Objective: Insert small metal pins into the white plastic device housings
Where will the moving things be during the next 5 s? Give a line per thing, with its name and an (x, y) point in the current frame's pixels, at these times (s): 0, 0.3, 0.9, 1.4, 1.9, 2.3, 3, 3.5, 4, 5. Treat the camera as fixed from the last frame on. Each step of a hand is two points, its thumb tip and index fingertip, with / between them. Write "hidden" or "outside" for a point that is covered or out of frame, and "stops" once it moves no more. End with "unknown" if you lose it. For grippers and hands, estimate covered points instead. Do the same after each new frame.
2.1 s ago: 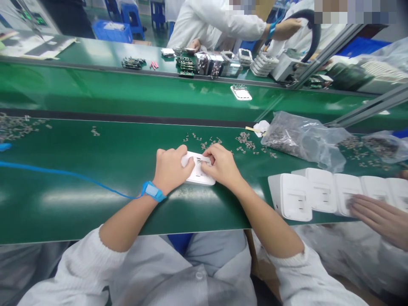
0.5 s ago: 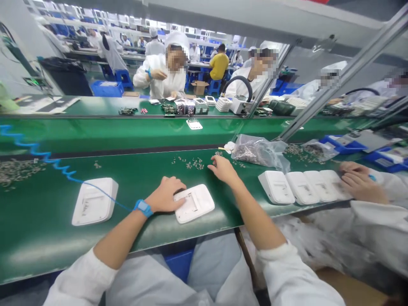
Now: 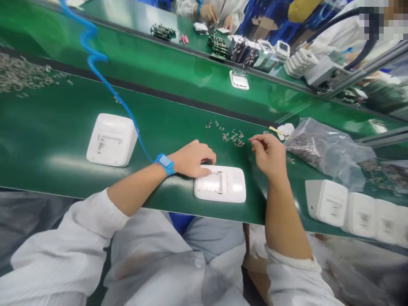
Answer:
white plastic device housing: (220, 184) (221, 180) (224, 172) (224, 172) (227, 171) (229, 173) (238, 180) (243, 183) (251, 184) (227, 168)
left hand: (210, 171)/(211, 169) (210, 170)/(211, 167) (213, 162)/(216, 161) (215, 164)/(212, 163) (216, 164)/(211, 162) (215, 165)/(212, 162) (113, 95)/(115, 96) (117, 98)/(114, 104) (148, 104)/(144, 109) (218, 164)/(214, 164)
right hand: (255, 141)/(249, 141) (229, 153)/(225, 154) (228, 161)/(224, 162) (220, 163)/(222, 165) (225, 167)/(222, 170) (226, 164)/(221, 162) (228, 164)/(223, 165) (229, 165)/(222, 160) (239, 160)/(232, 156) (231, 175)/(230, 180)

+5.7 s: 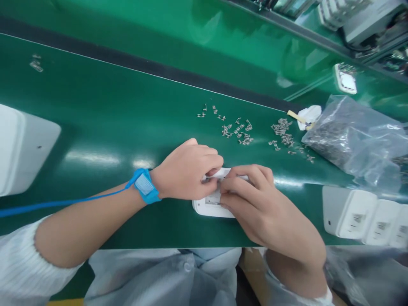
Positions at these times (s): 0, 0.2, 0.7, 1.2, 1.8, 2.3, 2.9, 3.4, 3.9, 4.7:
left hand: (213, 177)/(206, 177) (212, 177)/(205, 177) (213, 176)/(204, 178) (214, 176)/(204, 178) (215, 176)/(204, 178) (212, 175)/(204, 178) (225, 185)/(215, 188) (215, 172)/(207, 173) stops
right hand: (228, 198)/(225, 206) (230, 198)/(225, 205) (228, 196)/(226, 209) (237, 193)/(221, 204) (231, 197)/(230, 207) (229, 200)/(220, 207) (236, 187)/(235, 188) (230, 196)/(228, 203) stops

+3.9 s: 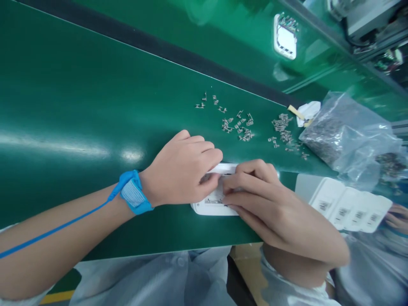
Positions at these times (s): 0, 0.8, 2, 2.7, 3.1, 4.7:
white plastic device housing: (221, 190) (222, 191) (224, 189) (224, 190) (224, 190) outside
white plastic device housing: (321, 196) (321, 196) (321, 196) (321, 196) (321, 196) (277, 203)
left hand: (215, 169)/(205, 172) (215, 170)/(204, 172) (215, 170)/(205, 171) (215, 169)/(206, 170) (216, 170)/(206, 170) (190, 179)/(165, 172)
right hand: (233, 199)/(224, 204) (231, 200)/(225, 204) (234, 199)/(232, 205) (228, 197)/(225, 203) (230, 192)/(232, 208) (268, 192)/(262, 187)

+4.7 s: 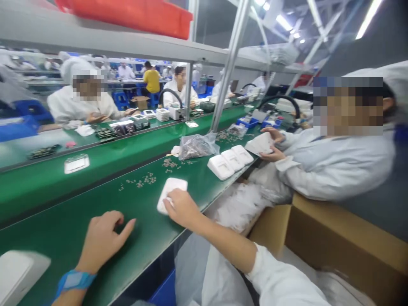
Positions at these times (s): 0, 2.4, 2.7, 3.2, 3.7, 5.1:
white plastic device housing: (172, 196) (163, 202) (158, 205) (143, 215) (145, 215) (149, 213)
left hand: (131, 219)/(119, 227) (156, 205)/(151, 206) (149, 206)/(148, 205) (146, 204)/(145, 204) stops
right hand: (171, 195)/(172, 195) (185, 174)/(183, 176) (174, 179)/(172, 180) (139, 198)/(138, 200) (142, 201)/(141, 199) (151, 203)/(153, 206)

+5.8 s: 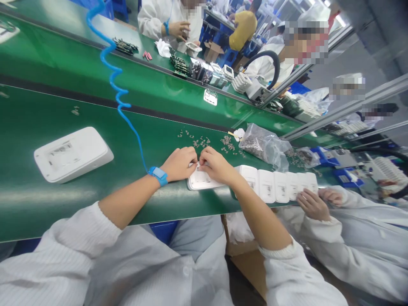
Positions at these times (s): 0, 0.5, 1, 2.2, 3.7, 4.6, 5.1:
white plastic device housing: (205, 177) (204, 175) (203, 176) (207, 174) (87, 179) (53, 170) (53, 170)
white plastic device housing: (247, 181) (247, 181) (247, 181) (247, 181) (202, 175) (194, 188) (197, 185)
left hand: (195, 164)/(194, 165) (196, 167)/(194, 165) (196, 167)/(194, 166) (196, 167)/(193, 165) (50, 177)/(41, 164) (197, 174)/(194, 169) (194, 172)/(194, 171)
right hand: (201, 165)/(202, 165) (206, 171)/(200, 172) (207, 170)/(201, 170) (205, 179)/(203, 180) (201, 190)/(201, 182) (192, 132)/(190, 134) (208, 166)/(204, 168)

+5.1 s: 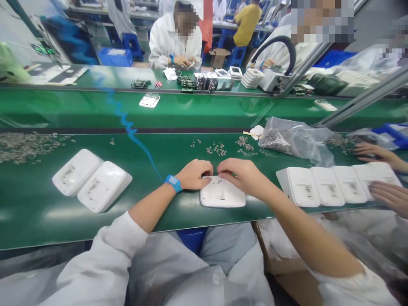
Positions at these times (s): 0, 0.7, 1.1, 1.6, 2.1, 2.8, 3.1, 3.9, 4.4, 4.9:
white plastic device housing: (222, 191) (220, 195) (221, 195) (222, 200) (221, 192) (219, 193) stops
right hand: (221, 170)/(219, 173) (222, 177)/(217, 180) (220, 177)/(214, 181) (218, 180)/(216, 183) (217, 180)/(217, 184) (222, 185)/(216, 187) (221, 184)/(214, 187) (222, 183)/(215, 178) (221, 193)/(220, 198) (221, 191)/(221, 198)

